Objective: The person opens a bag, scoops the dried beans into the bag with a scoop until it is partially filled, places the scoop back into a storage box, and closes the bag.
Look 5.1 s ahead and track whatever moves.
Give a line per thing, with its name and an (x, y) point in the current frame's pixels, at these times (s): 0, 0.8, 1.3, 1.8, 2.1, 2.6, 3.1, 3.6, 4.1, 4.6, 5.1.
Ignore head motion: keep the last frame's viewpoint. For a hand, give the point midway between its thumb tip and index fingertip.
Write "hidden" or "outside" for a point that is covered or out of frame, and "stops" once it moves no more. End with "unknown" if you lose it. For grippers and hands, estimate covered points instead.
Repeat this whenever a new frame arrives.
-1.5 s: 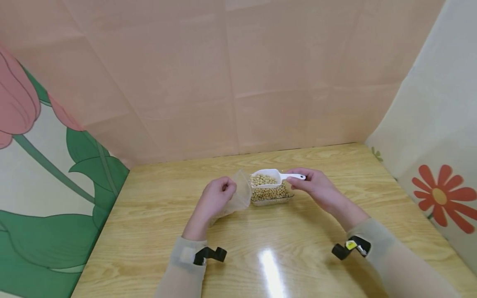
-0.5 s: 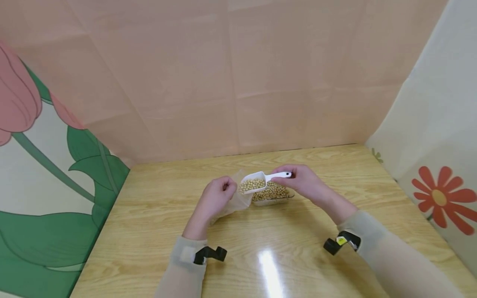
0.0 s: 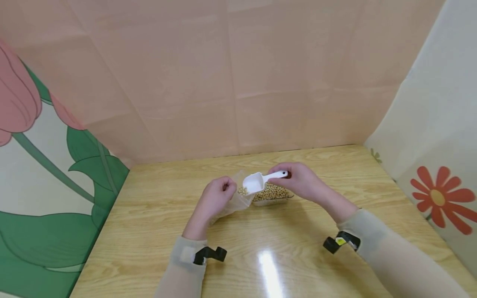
white plastic scoop: (261, 180) (264, 179) (283, 176) (289, 178) (289, 181) (286, 183) (283, 186) (281, 187) (278, 187) stops
right hand: (277, 180) (283, 177) (304, 175) (309, 177) (308, 177) (304, 179) (300, 183) (297, 186) (294, 188) (293, 188) (297, 186)

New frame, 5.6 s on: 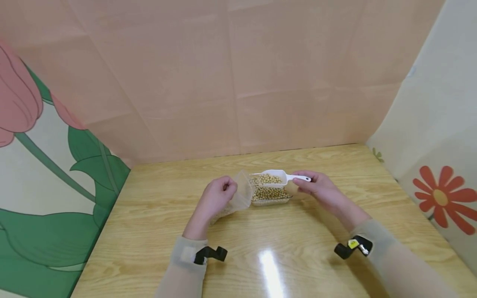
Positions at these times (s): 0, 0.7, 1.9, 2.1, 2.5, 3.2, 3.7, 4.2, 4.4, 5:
white plastic scoop: (281, 178) (270, 178) (264, 178) (262, 179) (263, 178) (284, 175) (289, 175) (290, 175) (289, 176) (284, 180)
right hand: (302, 179) (292, 177) (281, 177) (279, 177) (281, 175) (304, 174) (308, 174) (307, 173) (305, 174) (299, 179)

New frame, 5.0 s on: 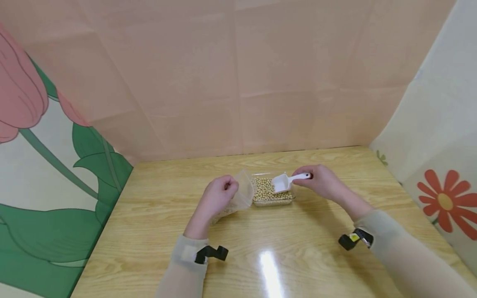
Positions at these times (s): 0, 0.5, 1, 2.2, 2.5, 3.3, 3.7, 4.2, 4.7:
white plastic scoop: (287, 181) (283, 184) (279, 185) (274, 185) (276, 185) (281, 178) (275, 176) (267, 179) (265, 179)
right hand: (302, 180) (299, 183) (295, 185) (291, 185) (295, 186) (303, 180) (298, 177) (289, 178) (285, 177)

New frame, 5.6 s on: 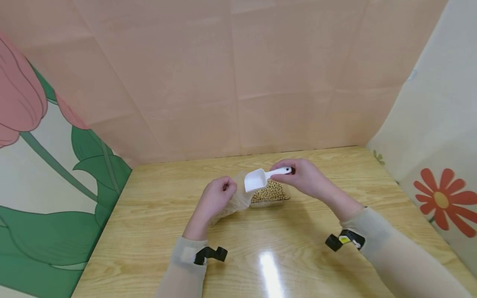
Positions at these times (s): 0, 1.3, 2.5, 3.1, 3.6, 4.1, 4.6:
white plastic scoop: (262, 178) (284, 181) (277, 187) (273, 189) (271, 189) (272, 188) (275, 184)
right hand: (281, 176) (302, 179) (293, 186) (289, 187) (287, 188) (289, 187) (295, 185)

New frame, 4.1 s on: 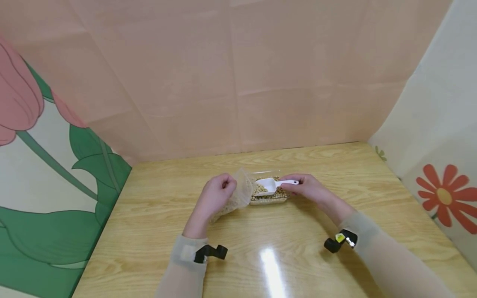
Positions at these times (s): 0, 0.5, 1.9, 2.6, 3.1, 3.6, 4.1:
white plastic scoop: (273, 185) (276, 182) (263, 177) (261, 176) (272, 169) (288, 172) (287, 176)
right hand: (290, 184) (296, 182) (282, 175) (278, 174) (292, 167) (305, 170) (302, 172)

